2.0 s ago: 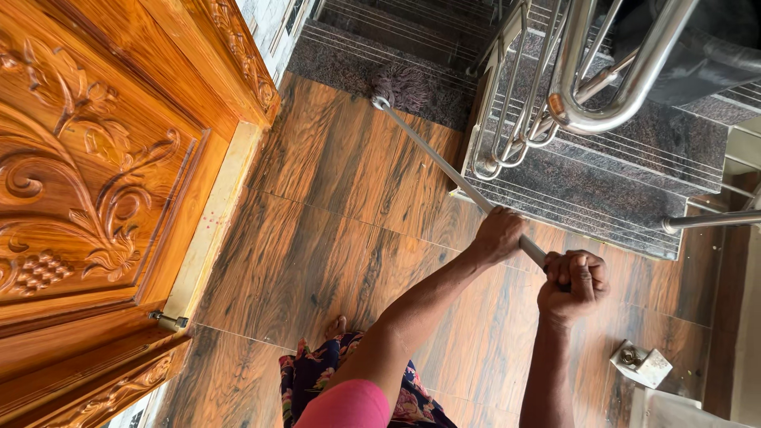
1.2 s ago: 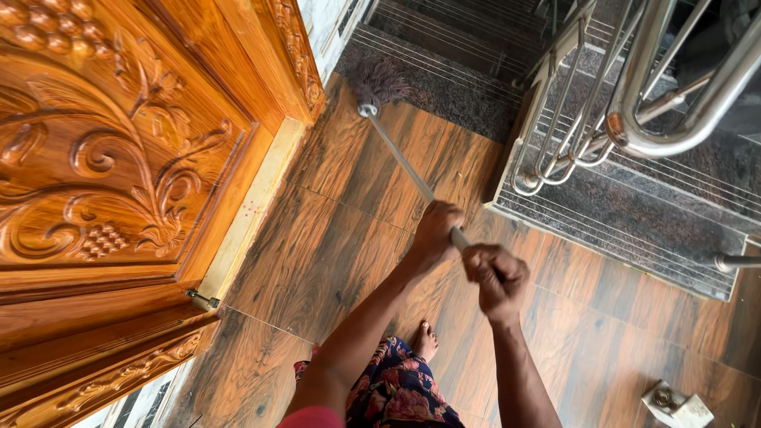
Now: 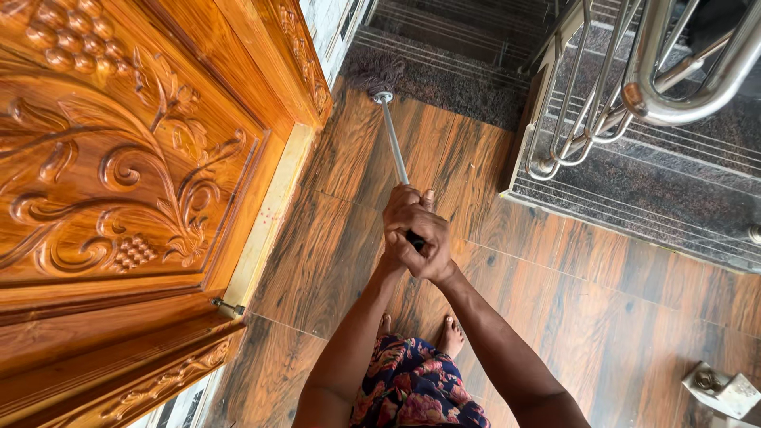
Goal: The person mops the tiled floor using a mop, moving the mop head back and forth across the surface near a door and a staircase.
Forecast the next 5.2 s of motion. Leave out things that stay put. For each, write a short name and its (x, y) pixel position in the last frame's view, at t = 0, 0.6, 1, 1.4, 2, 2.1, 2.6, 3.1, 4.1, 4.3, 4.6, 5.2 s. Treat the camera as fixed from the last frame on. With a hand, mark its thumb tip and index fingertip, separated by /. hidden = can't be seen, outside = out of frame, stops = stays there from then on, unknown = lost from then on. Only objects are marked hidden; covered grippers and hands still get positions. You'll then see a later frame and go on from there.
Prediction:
string mop with silver handle: (397, 155) (408, 158) (411, 157) (413, 166) (418, 192) (421, 206) (449, 263) (479, 255) (542, 310) (562, 332) (547, 280) (541, 368)
left hand: (431, 196)/(418, 212) (449, 242)/(442, 241) (443, 213)/(426, 227) (455, 232)/(438, 236) (452, 258)/(441, 257) (455, 275)/(444, 271) (500, 322)/(485, 326) (541, 329)/(525, 330) (624, 405)/(602, 394) (633, 427)/(624, 424) (579, 366)/(559, 356) outside
right hand: (404, 229)/(401, 229) (424, 253)/(424, 256) (409, 240)/(407, 235) (423, 250)/(418, 243) (420, 278)/(418, 270) (427, 291)/(424, 285) (469, 359)/(466, 356) (516, 349)/(511, 342) outside/(624, 423) outside (582, 386)/(572, 378) outside

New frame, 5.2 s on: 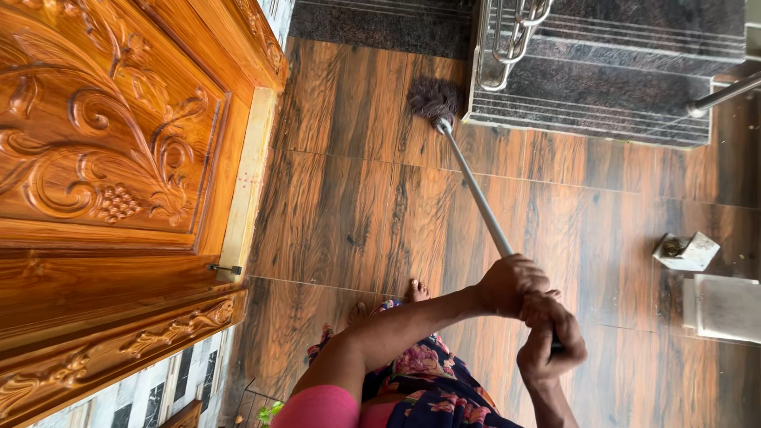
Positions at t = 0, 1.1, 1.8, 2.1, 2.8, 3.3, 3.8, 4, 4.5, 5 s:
string mop with silver handle: (485, 209) (470, 197) (425, 204) (402, 154) (352, 154) (315, 166) (306, 129) (310, 137) (315, 96) (319, 149)
left hand: (554, 300)/(531, 293) (518, 292)/(506, 276) (478, 281)/(463, 280) (445, 227)/(433, 224) (406, 210)/(395, 219) (366, 225)/(353, 235) (355, 166)/(346, 178) (367, 180)/(355, 187) (381, 135)/(371, 142) (386, 210)/(377, 211)
right hand: (548, 309)/(536, 303) (507, 288)/(501, 281) (450, 316)/(450, 315) (418, 253)/(418, 251) (383, 258)/(386, 259) (345, 275)/(350, 278) (347, 219)/(348, 220) (362, 230)/(362, 229) (373, 158)/(367, 160) (374, 246)/(370, 247)

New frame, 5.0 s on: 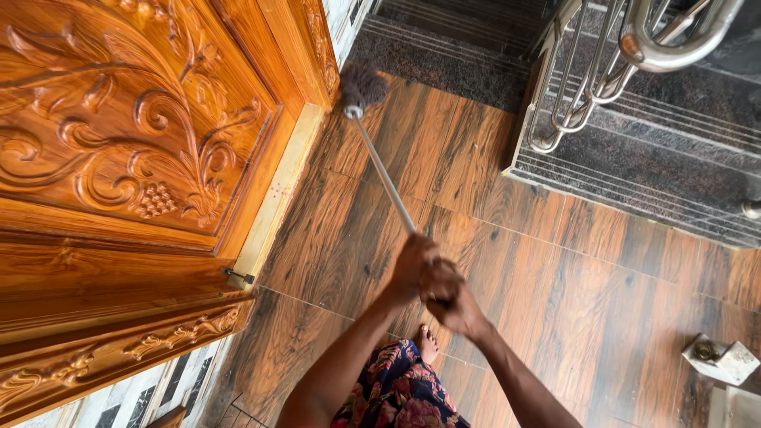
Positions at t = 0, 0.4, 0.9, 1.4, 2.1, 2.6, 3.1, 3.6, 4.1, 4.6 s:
string mop with silver handle: (390, 188) (375, 182) (365, 226) (363, 219) (455, 282) (459, 245) (478, 287) (499, 288) (492, 274) (535, 335)
left hand: (442, 260)/(433, 259) (424, 236)/(414, 241) (415, 290)/(405, 292) (408, 290)/(391, 284) (504, 352)/(487, 351) (493, 319)/(487, 307) (525, 357)/(513, 352) (555, 364)/(550, 348) (520, 343)/(511, 340) (595, 409)/(564, 411)
right hand: (430, 297)/(428, 299) (411, 273)/(410, 272) (397, 342)/(394, 343) (387, 320)/(384, 322) (495, 415)/(494, 421) (473, 344)/(473, 349) (501, 398)/(499, 400) (533, 403)/(529, 401) (490, 378)/(485, 378) outside

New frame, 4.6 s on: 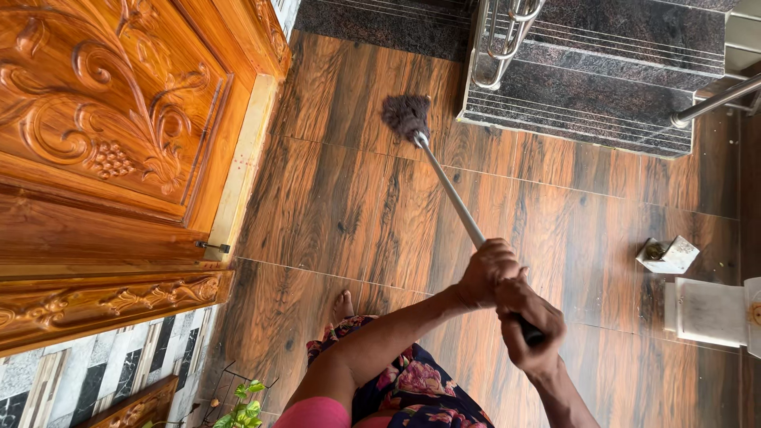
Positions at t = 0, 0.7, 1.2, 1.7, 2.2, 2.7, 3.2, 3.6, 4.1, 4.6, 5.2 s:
string mop with silver handle: (461, 209) (481, 172) (483, 182) (471, 209) (424, 230) (387, 251) (409, 261) (428, 248) (397, 243) (376, 219) (344, 251)
left hand: (527, 272)/(502, 280) (512, 248)/(496, 246) (519, 254)/(500, 248) (522, 284)/(507, 280) (459, 301)/(448, 293) (443, 303)/(434, 301) (469, 328)/(456, 329) (501, 298)/(481, 291) (462, 297)/(451, 298) (438, 259)/(430, 260) (410, 305)/(400, 309)
right hand: (512, 314)/(502, 309) (495, 262)/(491, 259) (505, 260)/(500, 259) (516, 303)/(509, 304) (421, 329)/(421, 331) (398, 353)/(402, 359) (446, 382)/(449, 384) (509, 352)/(498, 348) (457, 358)/(466, 360) (428, 312)/(433, 314) (392, 385)/(398, 378)

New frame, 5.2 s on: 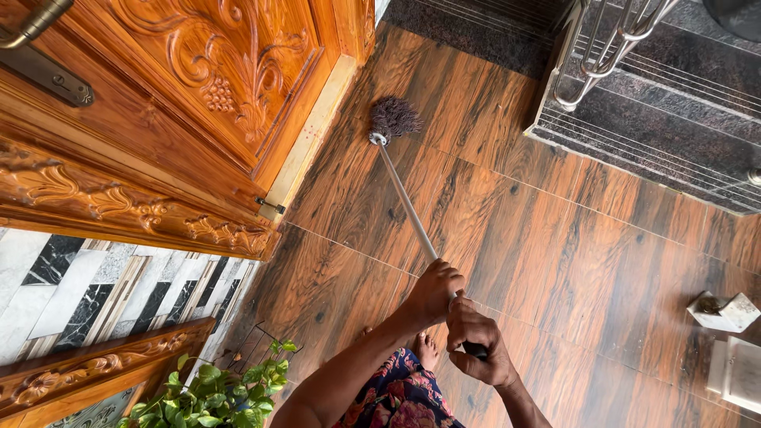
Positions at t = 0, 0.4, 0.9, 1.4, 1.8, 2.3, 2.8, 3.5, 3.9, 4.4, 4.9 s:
string mop with silver handle: (417, 224) (401, 174) (376, 188) (376, 141) (375, 201) (363, 203) (362, 226) (403, 265) (429, 243) (457, 265) (484, 280)
left hand: (464, 291)/(454, 293) (446, 223)/(436, 225) (425, 251)/(417, 253) (441, 186)/(425, 187) (432, 253)/(419, 253) (405, 255)/(391, 254) (410, 282)/(399, 275) (450, 298)/(425, 310) (475, 301)/(459, 298) (496, 325)/(476, 321) (545, 349)/(520, 349)
right hand: (453, 352)/(458, 348) (431, 263)/(435, 260) (407, 301)/(408, 301) (431, 207)/(425, 205) (418, 285)/(413, 288) (384, 297)/(377, 293) (365, 321)/(371, 324) (422, 356)/(419, 357) (461, 335)/(453, 330) (486, 358)/(479, 357) (534, 395)/(522, 391)

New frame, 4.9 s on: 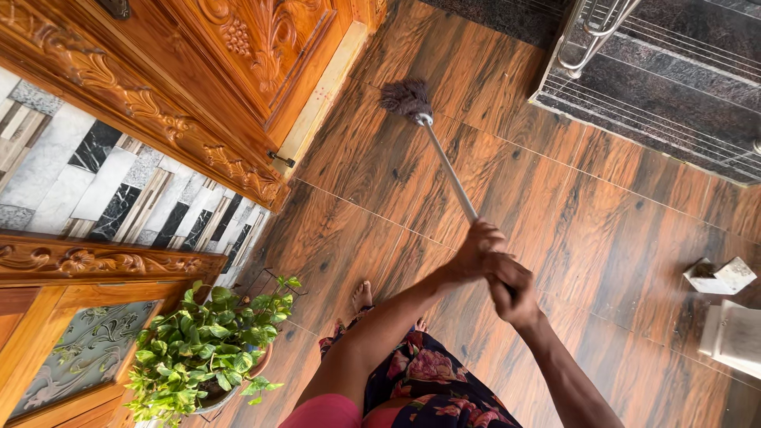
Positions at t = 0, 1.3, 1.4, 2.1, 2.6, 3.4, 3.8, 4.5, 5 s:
string mop with silver handle: (458, 188) (516, 201) (513, 183) (512, 210) (501, 165) (506, 138) (521, 94) (537, 86) (528, 94)
left hand: (515, 257)/(493, 258) (555, 288)/(538, 281) (537, 262)/(524, 257) (540, 306)/(526, 290) (524, 240)/(520, 231) (518, 211)/(513, 204) (534, 167)/(526, 164) (543, 165)/(535, 161) (539, 168)/(523, 162)
right hand: (494, 276)/(484, 272) (552, 289)/(541, 283) (528, 261)/(517, 254) (551, 293)/(538, 285) (516, 234)/(504, 227) (495, 195)/(492, 189) (509, 152)/(507, 153) (522, 138)/(516, 134) (515, 142)/(510, 138)

